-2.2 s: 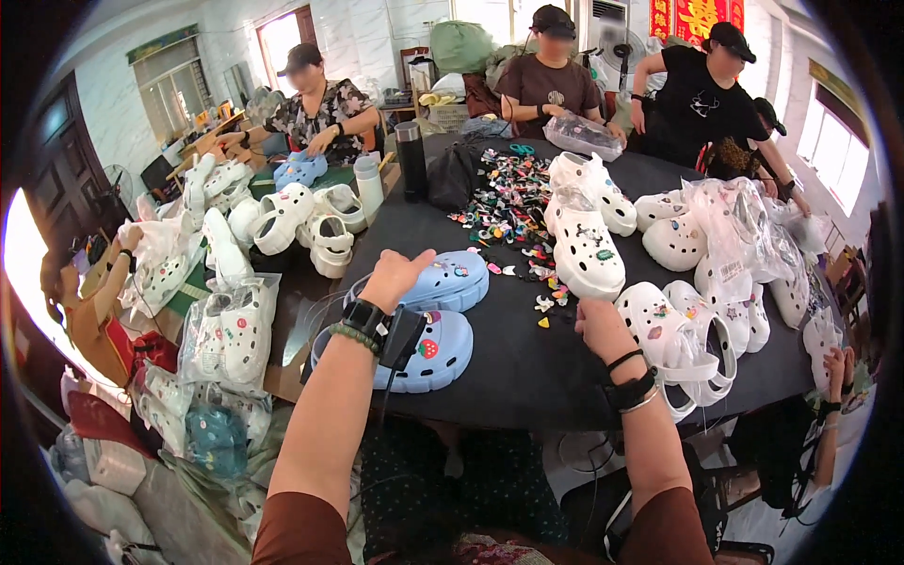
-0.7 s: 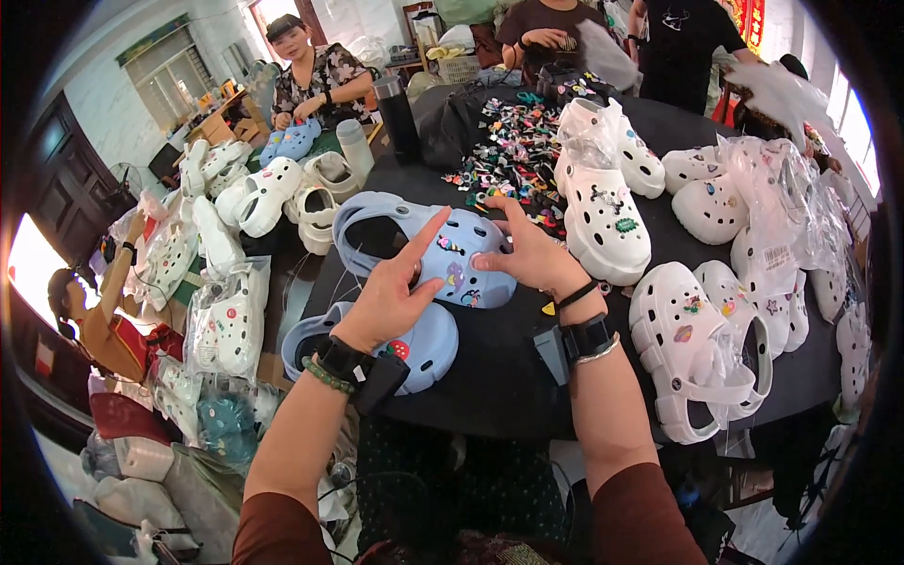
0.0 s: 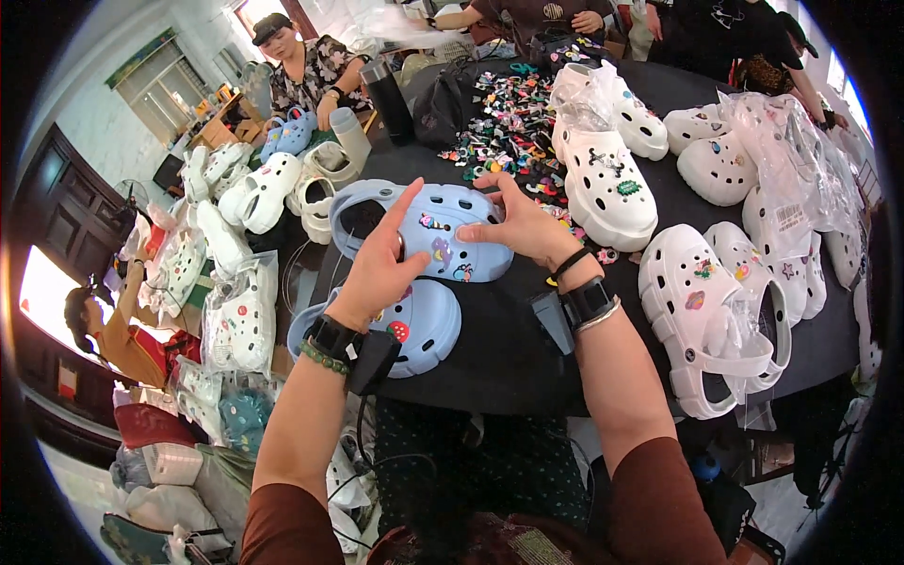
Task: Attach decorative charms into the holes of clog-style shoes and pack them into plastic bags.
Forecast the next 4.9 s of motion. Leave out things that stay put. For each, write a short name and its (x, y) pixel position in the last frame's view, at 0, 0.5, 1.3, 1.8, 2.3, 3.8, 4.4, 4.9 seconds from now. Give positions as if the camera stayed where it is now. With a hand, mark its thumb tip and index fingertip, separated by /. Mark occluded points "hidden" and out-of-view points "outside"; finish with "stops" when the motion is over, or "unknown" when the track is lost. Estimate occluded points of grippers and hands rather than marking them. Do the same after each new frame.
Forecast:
light blue clog with purple charm: (424, 230) (421, 230) (425, 228) (424, 231) (425, 228) (388, 256) (334, 255) (230, 195)
light blue clog with strawberry charm: (393, 328) (393, 328) (393, 328) (393, 328) (393, 328) (384, 327) (339, 323) (261, 199)
left hand: (424, 260)/(417, 193) (432, 248)/(419, 183) (433, 244)/(424, 182) (438, 253)/(435, 190) (431, 237)/(418, 184) (341, 310)/(338, 288) (298, 312)/(287, 299) (236, 217)/(226, 222)
right hand: (459, 237)/(476, 189) (453, 231)/(463, 217) (467, 228)/(476, 223) (463, 235)/(488, 173) (458, 226)/(477, 184) (448, 236)/(446, 217) (455, 236)/(456, 247) (457, 247)/(463, 250)

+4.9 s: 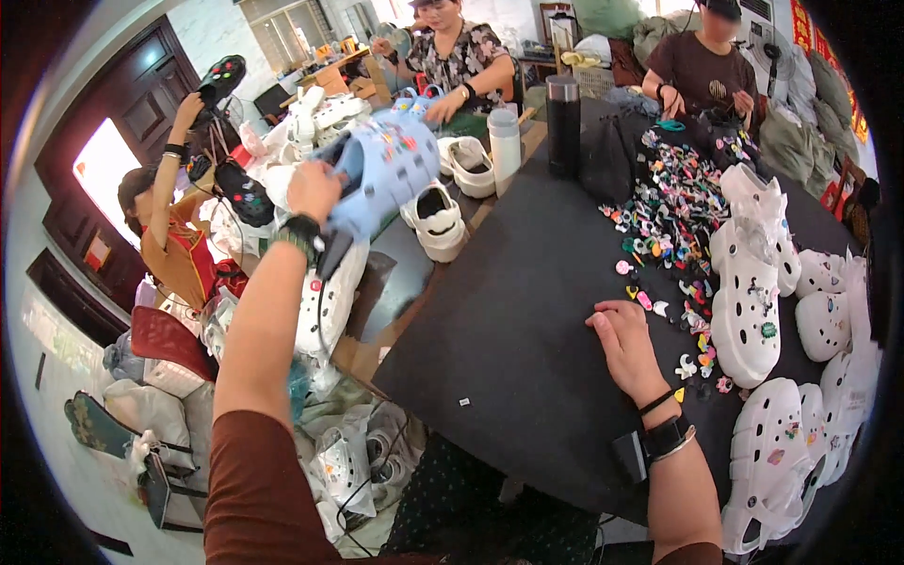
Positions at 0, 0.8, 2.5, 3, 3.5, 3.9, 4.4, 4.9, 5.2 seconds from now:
light blue clog with purple charm: (343, 153) (356, 178) stops
light blue clog with strawberry charm: (381, 172) (402, 170) stops
white clog with pink butterfly charm: (807, 449) (807, 449) (810, 428) (760, 376) (602, 360) (605, 366) (555, 352) (537, 347) (535, 346)
white clog with plastic stuffing: (763, 460) (763, 460) (767, 442) (697, 398) (523, 315) (516, 315) (509, 293) (505, 272) (507, 273)
left hand: (346, 181)/(331, 181) (473, 349)/(465, 322) (476, 346)/(474, 339) (500, 341)/(494, 331) (454, 328)/(459, 314) (451, 324)/(460, 313) (496, 296)/(482, 252) (494, 312)/(480, 279) (494, 320)/(482, 301)
right hand: (598, 320)/(595, 321) (560, 317)/(567, 314) (799, 438)/(806, 445) (765, 389)/(754, 386) (588, 329)/(585, 342) (683, 353)/(678, 350) (556, 396)/(583, 371) (496, 448)/(532, 380) (626, 362)/(617, 350)

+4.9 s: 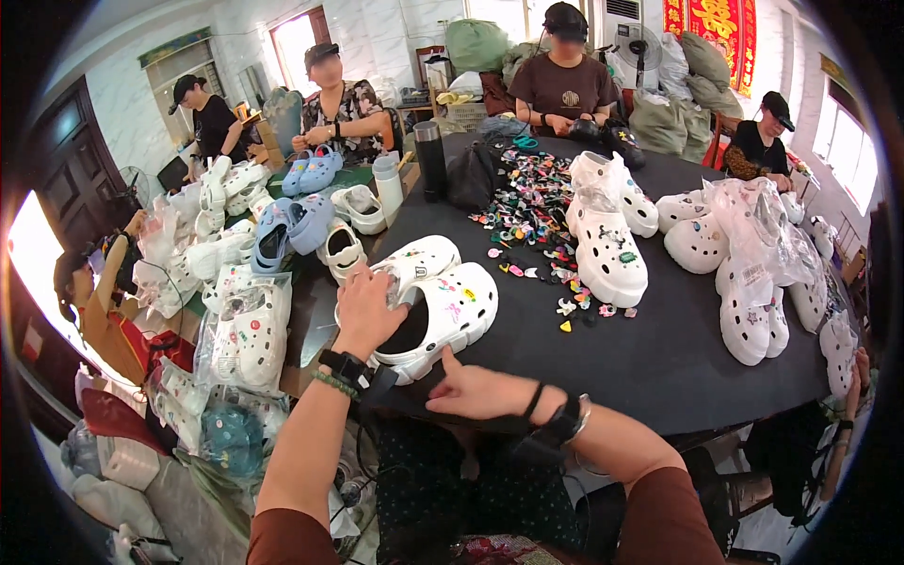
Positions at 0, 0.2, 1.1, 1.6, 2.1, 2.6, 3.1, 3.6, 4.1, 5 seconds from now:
white clog with pink butterfly charm: (439, 322) (438, 323) (433, 322) (435, 323) (438, 323) (435, 323) (442, 319) (455, 317) (458, 325) (465, 323)
yellow shoe charm: hidden hidden hidden (559, 308) (556, 275) (528, 282) (521, 281) (513, 284) (497, 307) (499, 326)
left hand: (402, 310)/(385, 287) (402, 313)/(390, 300) (397, 307)/(386, 289) (395, 309)/(386, 290) (396, 309)/(389, 296) (394, 308)/(385, 289) (414, 268)/(434, 276) (467, 319)/(464, 298) (484, 347)/(479, 319) (493, 348)/(484, 318)
right hand: (432, 406)/(445, 352) (506, 309)/(499, 305) (576, 303)/(581, 296) (559, 312)/(565, 299) (559, 271)/(555, 273) (531, 283)/(526, 280) (522, 284)/(518, 280) (516, 289)/(513, 279) (504, 310)/(501, 300) (505, 323)/(510, 268)

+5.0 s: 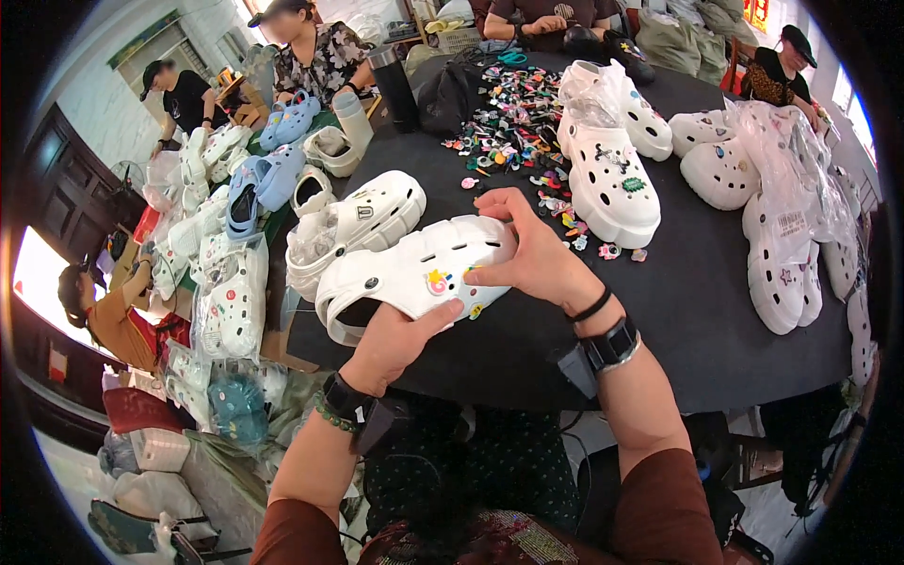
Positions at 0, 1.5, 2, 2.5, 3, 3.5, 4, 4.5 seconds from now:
white clog with pink butterfly charm: (421, 277) (410, 273) (413, 273) (413, 273) (409, 273) (377, 311) (364, 317) (364, 317)
yellow shoe charm: (468, 277) (457, 267) (456, 270) (457, 268) (447, 270) (391, 269) (374, 281) (374, 281)
left hand: (458, 306)/(451, 267) (448, 275)/(439, 248) (454, 287)/(443, 255) (452, 282)/(442, 252) (442, 288)/(432, 256) (351, 276)/(369, 269) (312, 272)/(293, 268) (353, 190)/(330, 213)
right hand: (475, 272)/(477, 203) (467, 278)/(461, 227) (469, 276)/(465, 234) (466, 276)/(464, 235) (457, 277)/(461, 237) (559, 200)/(566, 187) (530, 215)/(530, 200) (496, 238)/(499, 211)

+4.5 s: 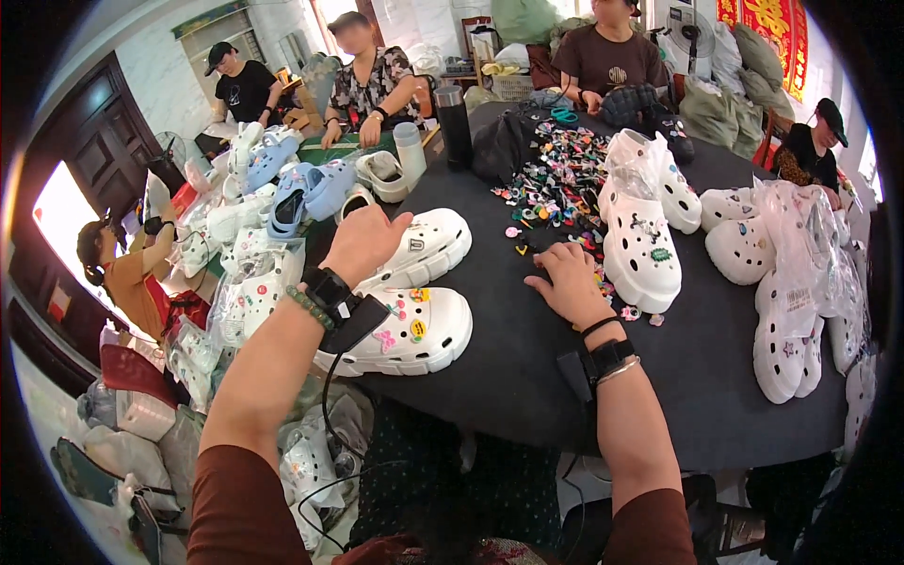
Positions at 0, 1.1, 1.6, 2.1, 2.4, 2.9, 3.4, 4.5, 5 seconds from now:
white clog with plastic stuffing: (410, 250) (432, 263) stops
dark red shoe charm: hidden hidden hidden hidden hidden (584, 244) (487, 260) (479, 246) (483, 253)
left hand: (408, 217)/(381, 234) (427, 279)/(396, 296) (437, 283)/(410, 296) (428, 282)/(401, 292) (429, 282)/(400, 293) (432, 284)/(403, 294) (438, 279)/(411, 290) (444, 279)/(420, 289) (444, 281)/(421, 291)
right hand: (530, 285)/(537, 261) (552, 270)/(552, 265) (562, 255)/(555, 251) (545, 264)/(548, 242) (553, 264)/(553, 251) (586, 250)/(589, 240) (487, 266)/(492, 258) (476, 252)/(479, 241) (477, 264)/(477, 210)

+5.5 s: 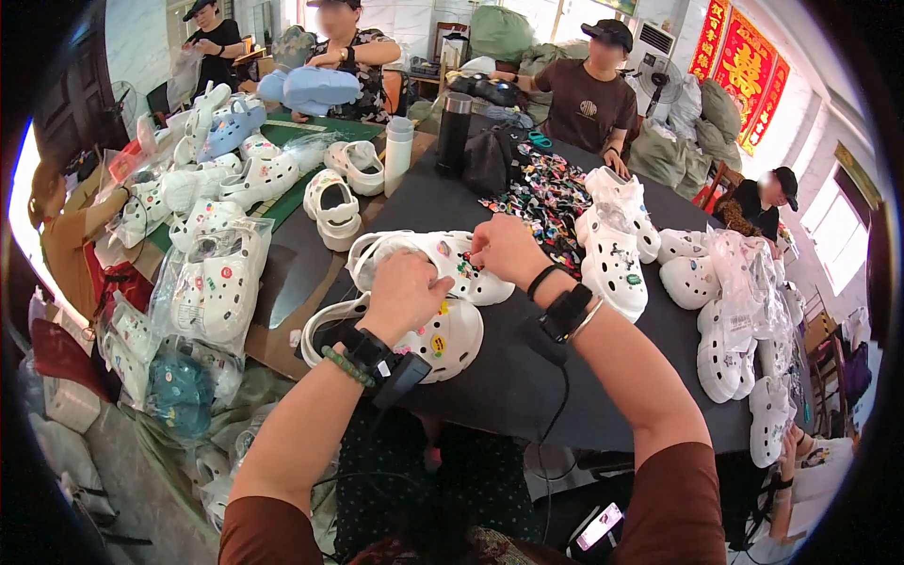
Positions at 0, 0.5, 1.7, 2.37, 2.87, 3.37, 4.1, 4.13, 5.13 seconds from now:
white clog with pink butterfly charm: (415, 338) (415, 338) (415, 338) (415, 338) (415, 338) (415, 338) (398, 338) (399, 339) (321, 218)
white clog with plastic stuffing: (432, 266) (435, 266) (438, 266) (438, 261) (429, 251) (431, 254) (405, 266) (405, 266) (369, 169)
yellow shoe charm: (442, 308) (442, 308) (442, 308) (442, 308) (442, 308) (442, 308) (446, 306) (445, 305) (342, 154)
dark red shoe charm: (468, 256) (471, 258) (474, 262) (472, 246) (469, 231) (467, 232) (432, 245) (433, 246) hidden
left hand: (450, 285)/(422, 293) (450, 287)/(426, 291) (453, 286)/(425, 293) (448, 258)/(415, 269) (377, 237)/(379, 219) (367, 289)/(381, 243) (355, 301)/(352, 286) (355, 301)/(352, 288) (273, 196)/(261, 199)
right hand: (475, 264)/(482, 252) (477, 262)/(482, 234) (474, 269)/(486, 226) (521, 294)/(521, 293) (511, 305)/(510, 301) (509, 305)/(510, 301) (511, 308)/(511, 302) (511, 308)/(511, 302) (517, 313)/(516, 307)

